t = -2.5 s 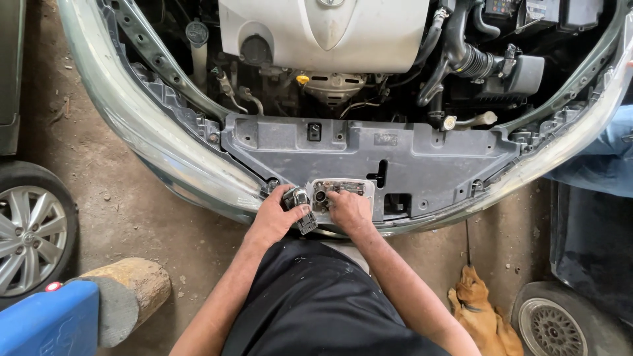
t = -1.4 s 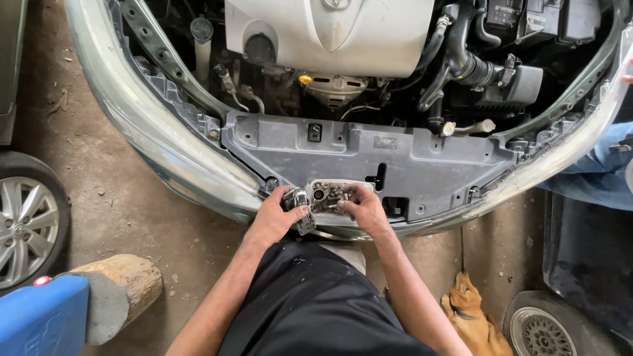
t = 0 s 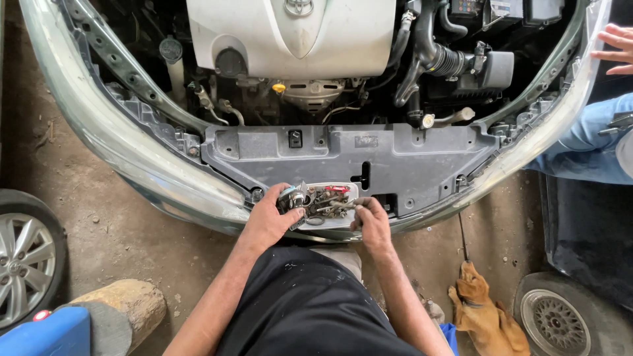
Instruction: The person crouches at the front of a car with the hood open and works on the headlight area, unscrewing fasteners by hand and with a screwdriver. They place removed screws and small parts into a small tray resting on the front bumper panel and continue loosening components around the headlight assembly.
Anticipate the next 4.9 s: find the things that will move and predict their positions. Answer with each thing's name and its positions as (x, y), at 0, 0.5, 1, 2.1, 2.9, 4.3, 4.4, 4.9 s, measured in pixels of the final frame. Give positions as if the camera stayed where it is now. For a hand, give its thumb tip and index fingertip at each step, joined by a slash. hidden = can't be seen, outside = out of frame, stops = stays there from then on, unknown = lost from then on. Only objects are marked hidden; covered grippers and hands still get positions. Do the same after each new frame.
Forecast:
light blue toy car: (296, 201) (312, 202) (333, 206) (303, 203) (299, 204) (304, 203) (304, 202) (314, 199)
small fastener clip: hidden hidden hidden hidden hidden hidden (336, 205) (352, 213)
left hand: (302, 212)/(290, 188) (315, 219)/(311, 189) (319, 220)/(334, 197) (312, 216)/(303, 189) (308, 216)/(300, 190) (311, 217)/(303, 191) (311, 217)/(303, 189) (322, 215)/(330, 204)
right hand: (359, 206)/(355, 203) (341, 219)/(340, 213) (341, 215)/(341, 202) (337, 213)/(337, 203) (331, 207)/(336, 207) (333, 203)/(336, 204) (336, 205)/(340, 204) (357, 211)/(355, 214)

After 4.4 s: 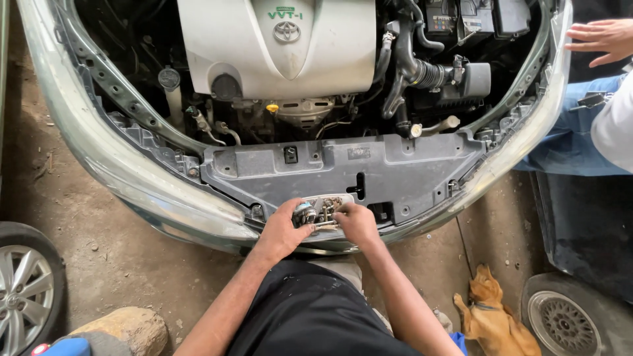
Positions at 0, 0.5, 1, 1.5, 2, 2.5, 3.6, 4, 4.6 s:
light blue toy car: (305, 213) (314, 209) (322, 206) hidden hidden hidden (327, 209) stops
small fastener clip: (336, 215) (352, 220) (366, 224) (356, 227) (355, 226) (358, 226) (345, 226) (341, 232) hidden
left hand: (313, 227)/(302, 200) (324, 225)/(330, 214) (316, 218)/(323, 203) (326, 225)/(344, 215) (323, 231)/(327, 220) (321, 227)/(323, 224) (340, 225)/(343, 223) (336, 234)/(335, 232) (330, 231)/(330, 226)
right hand: (337, 214)/(340, 213) (357, 219)/(356, 222) (370, 224)/(369, 227) (359, 227)/(359, 230) (359, 226)/(359, 229) (361, 225)/(361, 228) (348, 227)/(346, 225) (346, 236)/(345, 229) (338, 234)/(340, 230)

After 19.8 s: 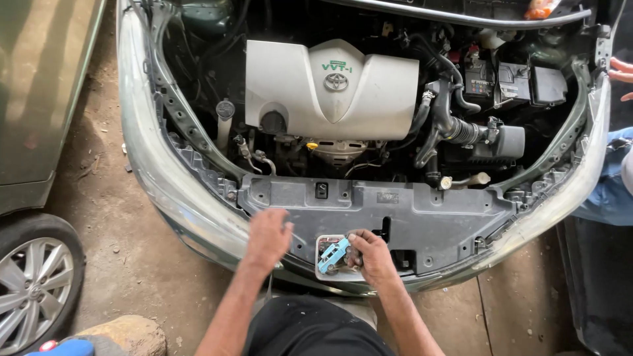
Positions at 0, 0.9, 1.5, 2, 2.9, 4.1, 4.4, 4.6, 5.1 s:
left hand: (294, 226)/(291, 218) (262, 213)/(245, 187) (265, 216)/(242, 185) (263, 218)/(242, 185) (261, 215)/(234, 179) stops
right hand: (351, 236)/(349, 238) (278, 192)/(280, 194) (258, 197)/(262, 191) (257, 200)/(259, 192) (258, 190)/(259, 183) (256, 196)/(256, 189) (257, 197)/(257, 194) (254, 195)/(255, 191) (260, 198)/(263, 192)

